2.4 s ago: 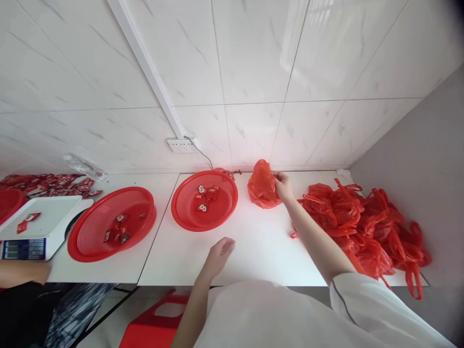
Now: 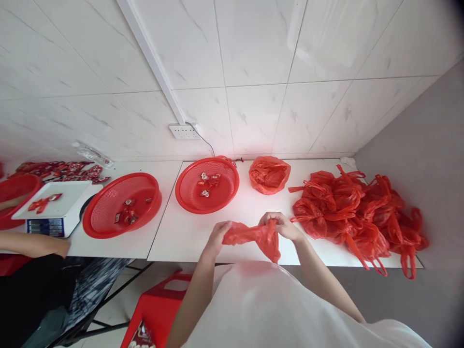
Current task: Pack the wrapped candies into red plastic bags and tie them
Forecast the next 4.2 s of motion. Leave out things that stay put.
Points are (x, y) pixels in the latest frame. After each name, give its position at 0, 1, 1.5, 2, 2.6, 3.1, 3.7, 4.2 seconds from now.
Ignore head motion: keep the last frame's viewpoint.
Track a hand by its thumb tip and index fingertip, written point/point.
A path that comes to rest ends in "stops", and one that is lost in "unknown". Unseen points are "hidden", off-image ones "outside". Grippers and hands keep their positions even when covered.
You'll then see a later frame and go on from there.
red plastic bag: (255, 237) (232, 226) (242, 220) (239, 224) (240, 231) (238, 228) (239, 224) (240, 223)
left hand: (233, 222)/(236, 229) (247, 237)/(255, 236) unknown

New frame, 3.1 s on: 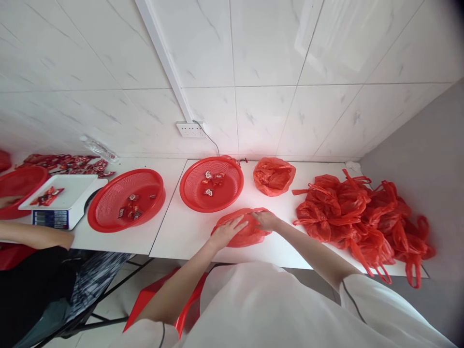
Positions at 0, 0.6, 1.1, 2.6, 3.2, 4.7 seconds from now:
red plastic bag: (244, 227) (244, 224) (246, 223) (253, 221) stops
red plastic colander basket: (212, 184) (212, 184) (210, 181) (236, 193) (213, 193) (211, 196)
handful of wrapped candies: hidden hidden hidden (238, 212) (257, 210) (248, 225)
left hand: (231, 232)/(247, 223) (231, 238)/(240, 214) (211, 203)/(215, 206) (231, 235)/(228, 224) (215, 232)/(211, 222) (212, 236)/(207, 226)
right hand: (256, 226)/(249, 217) (261, 232)/(249, 209) (264, 223)/(254, 210) (235, 222)/(237, 207) (261, 206)/(252, 207) (251, 211)/(249, 204)

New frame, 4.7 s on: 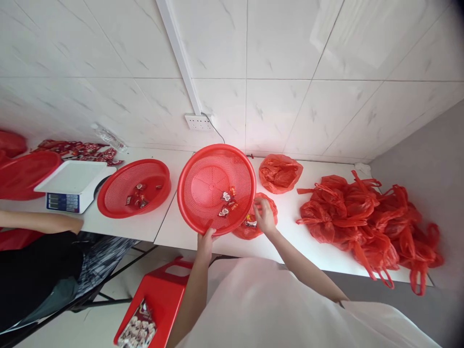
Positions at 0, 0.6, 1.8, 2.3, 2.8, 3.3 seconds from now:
red plastic colander basket: (216, 189) (238, 194) (211, 191) (237, 193) (214, 192) (204, 194)
handful of wrapped candies: (227, 202) (239, 213) (254, 212) stops
orange wrapped candy: hidden (250, 206) (250, 206) (243, 207) (250, 206) (257, 214)
left hand: (215, 228)/(211, 218) (226, 232)/(226, 225) (208, 227)/(205, 220) (220, 229)/(219, 223) (208, 228)/(205, 222) (203, 230)/(199, 225)
right hand: (255, 206)/(253, 199) (236, 218)/(237, 215) (259, 206)/(260, 201) (233, 221)/(232, 209) (247, 209)/(246, 208) (256, 211)/(264, 199)

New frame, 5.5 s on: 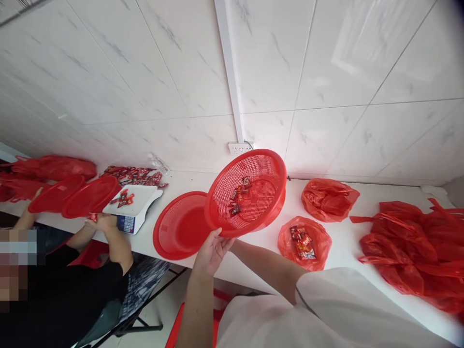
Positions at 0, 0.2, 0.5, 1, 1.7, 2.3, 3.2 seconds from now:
red plastic bag: (304, 245) (304, 245) (304, 245) (301, 240) (309, 237) (306, 271) (295, 235)
handful of wrapped candies: (302, 243) (302, 243) (302, 243) (302, 243) (317, 235) hidden hidden
left hand: (221, 229)/(225, 223) (221, 228)/(224, 224) (233, 223)/(233, 222) (243, 224)/(245, 225) (289, 236)/(286, 236) (348, 260)/(343, 249) (330, 260)/(339, 267)

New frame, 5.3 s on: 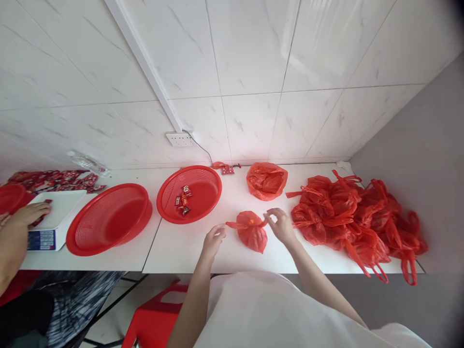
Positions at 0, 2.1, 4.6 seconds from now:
red plastic bag: (252, 231) (378, 208) (378, 208)
red plastic bag: hidden (266, 183) (244, 237)
left hand: (226, 227)/(225, 226) (268, 299)/(273, 316) (230, 228)/(232, 237)
right hand: (264, 215)/(265, 218) (264, 178)/(266, 176) (274, 223)/(276, 226)

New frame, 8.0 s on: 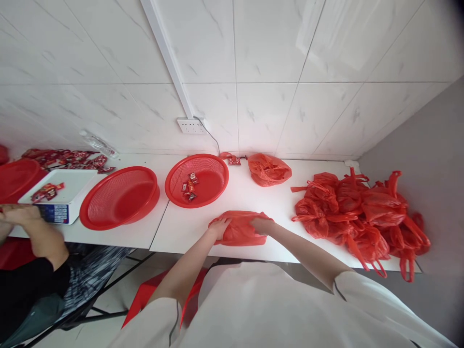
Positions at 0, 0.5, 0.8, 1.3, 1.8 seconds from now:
red plastic bag: (240, 228) (241, 227) (238, 227) (240, 222) (235, 220)
left hand: (223, 241)/(232, 218) (227, 241)/(233, 219) (225, 241)/(234, 218) (226, 231)/(236, 216) (195, 204)/(199, 210)

